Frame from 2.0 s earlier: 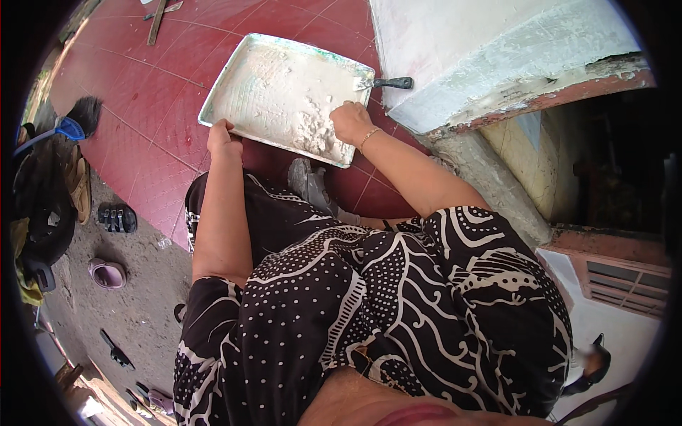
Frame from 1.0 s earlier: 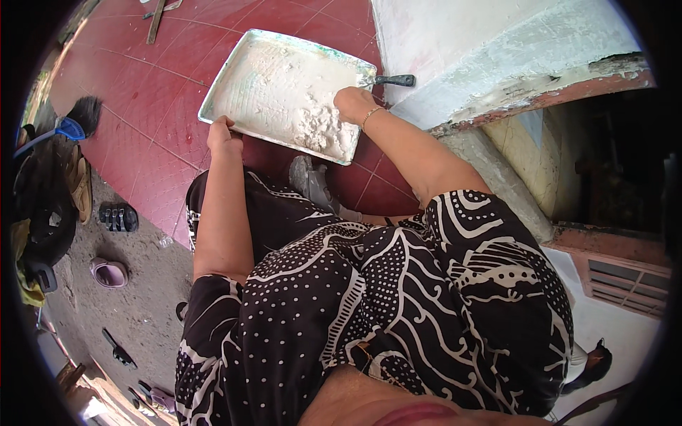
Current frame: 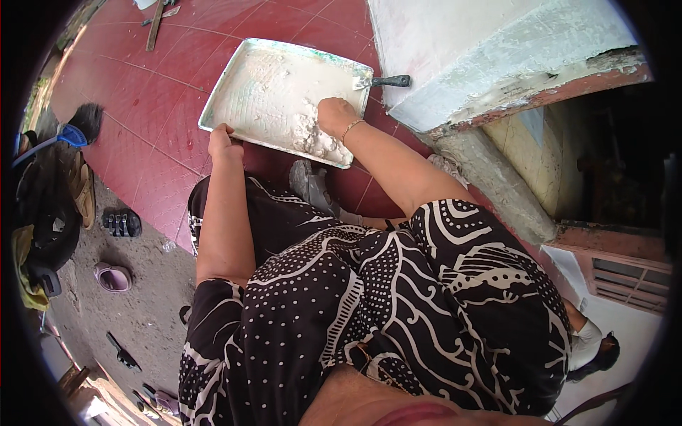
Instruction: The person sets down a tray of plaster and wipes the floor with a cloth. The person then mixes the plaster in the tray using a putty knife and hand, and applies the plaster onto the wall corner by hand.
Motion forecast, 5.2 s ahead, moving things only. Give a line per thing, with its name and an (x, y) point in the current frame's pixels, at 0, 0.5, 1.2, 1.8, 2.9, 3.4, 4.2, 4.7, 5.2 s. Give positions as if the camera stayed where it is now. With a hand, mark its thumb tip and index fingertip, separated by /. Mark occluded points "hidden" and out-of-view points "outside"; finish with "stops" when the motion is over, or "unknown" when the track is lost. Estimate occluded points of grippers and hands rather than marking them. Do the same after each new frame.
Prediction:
white paint tray of plaster: (288, 101) (283, 100) (284, 100) (285, 99) (302, 93) (317, 88) (297, 94) (293, 93) (283, 101)
left hand: (230, 124)/(228, 122) (227, 123)/(225, 122) (227, 123)/(225, 122) (227, 121)/(225, 119) (238, 118)/(235, 115) (249, 111)/(245, 108) (231, 121)/(228, 118) (229, 117)/(226, 116) (226, 124)/(223, 124)
right hand: (326, 112)/(327, 114) (326, 90)/(329, 92) (327, 114)/(328, 115) (330, 115)/(331, 117) (334, 127)/(334, 123) (344, 120)/(342, 117) (340, 131)/(340, 130) (336, 139)/(339, 135) (334, 123)/(339, 121)

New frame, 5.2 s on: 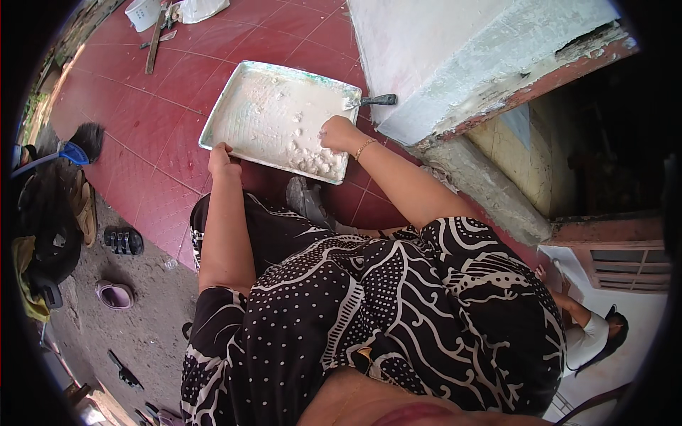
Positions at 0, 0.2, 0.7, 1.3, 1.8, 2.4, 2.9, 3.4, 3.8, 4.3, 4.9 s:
white paint tray of plaster: (281, 119) (281, 120) (294, 113) (300, 121) (309, 126) (310, 125) (302, 137) (293, 142) (303, 134) (308, 128) (321, 125)
lump of white plaster: hidden (329, 140) (397, 112) (561, 73) (632, 96) (633, 97) (634, 110) (624, 129) (612, 109) (614, 101) hidden
left hand: (231, 140)/(228, 140) (228, 142)/(226, 142) (235, 137)/(232, 135) (235, 149)/(232, 148) (241, 155)/(238, 153) (241, 155)/(238, 154) (236, 167)/(232, 165) (228, 169)/(225, 170) (235, 167)/(233, 166) (242, 155)/(238, 156) (253, 152)/(248, 152)
right hand: (327, 138)/(331, 136) (327, 134)/(322, 130) (345, 140)/(343, 139) (564, 75)/(561, 65) (632, 94)/(638, 91) (638, 98)/(640, 88) (641, 115)/(638, 97) (633, 133)/(638, 108) (614, 124)/(630, 100) (612, 112)/(630, 86) (610, 107)/(628, 85)

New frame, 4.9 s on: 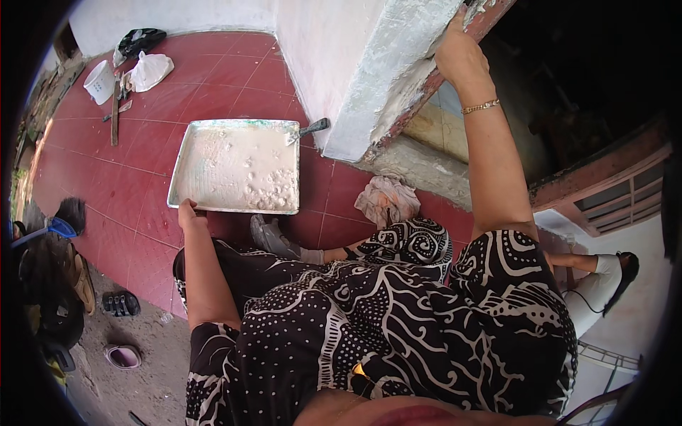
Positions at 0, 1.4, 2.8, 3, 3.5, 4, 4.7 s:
white paint tray of plaster: (238, 166) (236, 171) (231, 169) (231, 167) (225, 183) (226, 176) (207, 179)
left hand: (193, 197)/(191, 198) (192, 206)/(189, 207) (188, 199)/(186, 201) (189, 198)/(186, 200) (185, 214)/(183, 215) (187, 206)/(185, 208) (177, 202)/(175, 201)
right hand: (451, 41)/(467, 7) (457, 45)/(472, 15) (438, 43)/(455, 10) (433, 43)/(449, 12) (439, 55)/(456, 19) (377, 72)/(389, 44) (227, 186)/(227, 171)

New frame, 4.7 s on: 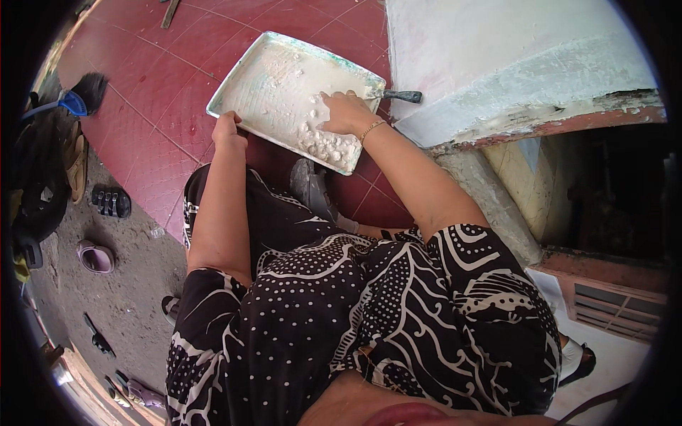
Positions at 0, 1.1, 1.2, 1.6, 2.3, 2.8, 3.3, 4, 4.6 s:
white paint tray of plaster: (297, 100) (332, 102) (330, 104) (340, 108) (338, 111) (351, 114) (348, 102) (365, 108) (359, 111)
lump of white plaster: hidden (384, 151) (389, 161) (392, 172) (618, 161) hidden hidden hidden hidden
left hand: (240, 114)/(237, 112) (253, 116)/(250, 121) (249, 120)/(247, 125) (254, 125)/(251, 129) (251, 128)/(247, 133) (262, 132)/(260, 134) (264, 118)/(260, 120) (278, 123)/(271, 127) (272, 127)/(265, 132)
right hand: (328, 122)/(331, 103) (380, 142)/(376, 146) (384, 139)/(378, 142) (384, 149)/(381, 144) (619, 150)/(611, 133) unknown

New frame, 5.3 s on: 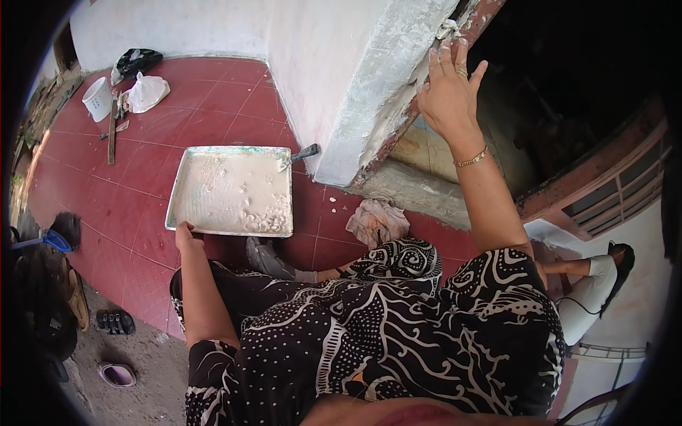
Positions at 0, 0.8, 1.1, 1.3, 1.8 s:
left hand: (190, 220)/(188, 223) (195, 216)/(193, 219) (191, 221)/(189, 223) (195, 221)/(193, 223) (203, 219)/(201, 219)
right hand: (428, 79)/(441, 47) (428, 58)/(440, 37) (411, 71)/(423, 57) (384, 99)/(396, 87) (336, 190)/(333, 184)

